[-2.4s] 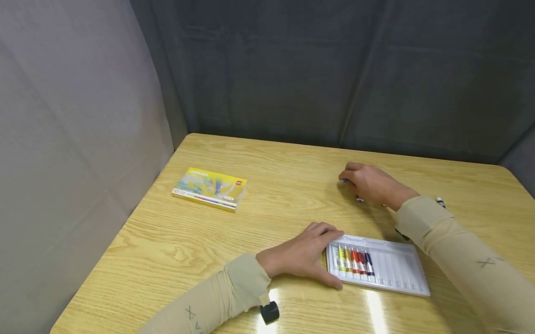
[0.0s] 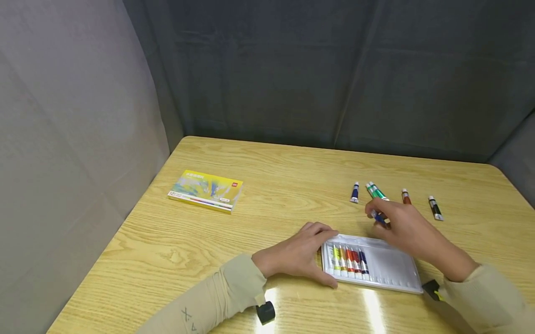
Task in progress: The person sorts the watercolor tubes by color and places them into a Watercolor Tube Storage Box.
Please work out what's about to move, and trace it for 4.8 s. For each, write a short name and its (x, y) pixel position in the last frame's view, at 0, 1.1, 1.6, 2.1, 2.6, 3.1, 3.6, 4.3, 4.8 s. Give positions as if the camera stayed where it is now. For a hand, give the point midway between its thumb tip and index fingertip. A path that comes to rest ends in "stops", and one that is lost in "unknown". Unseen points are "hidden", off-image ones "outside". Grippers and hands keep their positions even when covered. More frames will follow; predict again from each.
blue paint tube: (378, 217) (374, 235) (372, 238) (369, 246) (370, 252) (370, 261) stops
right hand: (374, 218) (369, 233) (368, 234) (366, 238) (368, 241) (368, 247) (370, 251) stops

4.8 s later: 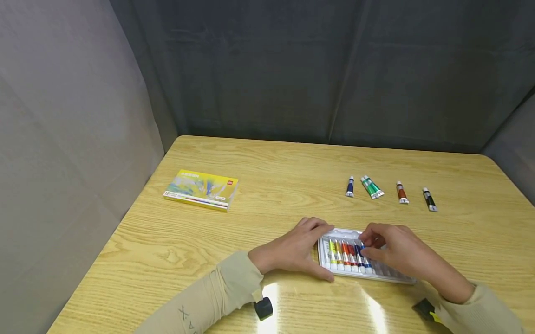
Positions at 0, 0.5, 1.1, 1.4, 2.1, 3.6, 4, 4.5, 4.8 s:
right hand: (367, 246) (367, 246) (365, 243) (367, 236) (368, 197) (351, 190) stops

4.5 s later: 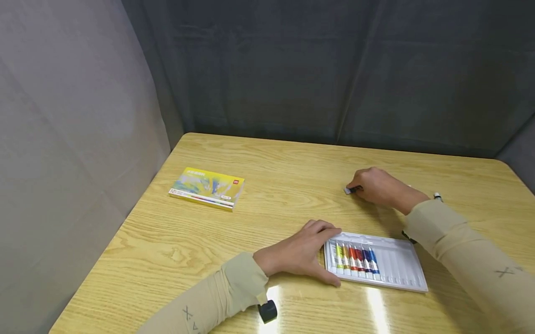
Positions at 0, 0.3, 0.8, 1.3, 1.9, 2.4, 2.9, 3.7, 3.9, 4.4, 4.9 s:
navy blue paint tube: (353, 189) (353, 190) (354, 192) (362, 199) (372, 209) (375, 218) (378, 227) (380, 245) (380, 250) (380, 257) (382, 261)
right hand: (356, 190) (357, 192) (355, 193) (361, 199) (370, 209) (374, 217) (377, 226) (379, 240) (378, 244) (378, 251) (383, 254)

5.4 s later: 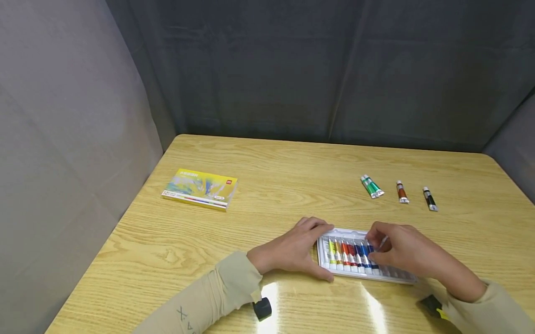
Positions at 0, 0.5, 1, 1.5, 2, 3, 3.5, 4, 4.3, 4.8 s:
light green paint tube: (369, 187) (369, 187) (369, 187) (369, 187) (369, 187) (368, 189) (364, 187) (358, 187) (354, 187) (353, 187)
right hand: (373, 249) (374, 251) (374, 240) (377, 216) (380, 189) (372, 187) (366, 189) (360, 190) stops

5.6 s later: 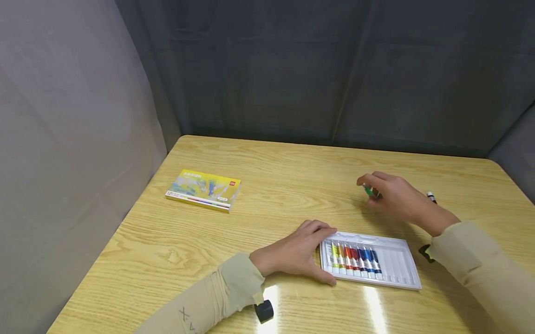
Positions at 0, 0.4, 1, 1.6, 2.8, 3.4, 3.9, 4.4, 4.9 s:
light green paint tube: (369, 191) (372, 198) (376, 209) (379, 226) (380, 252) (384, 259) stops
right hand: (367, 192) (371, 198) (377, 210) (378, 224) (379, 244) (384, 251) stops

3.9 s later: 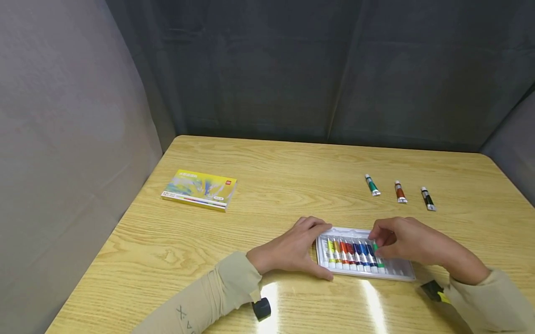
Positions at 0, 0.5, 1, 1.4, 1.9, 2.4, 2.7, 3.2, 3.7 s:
right hand: (378, 248) (377, 246) (377, 247) (376, 246) (376, 239) (384, 223) (389, 212) (387, 187) unknown

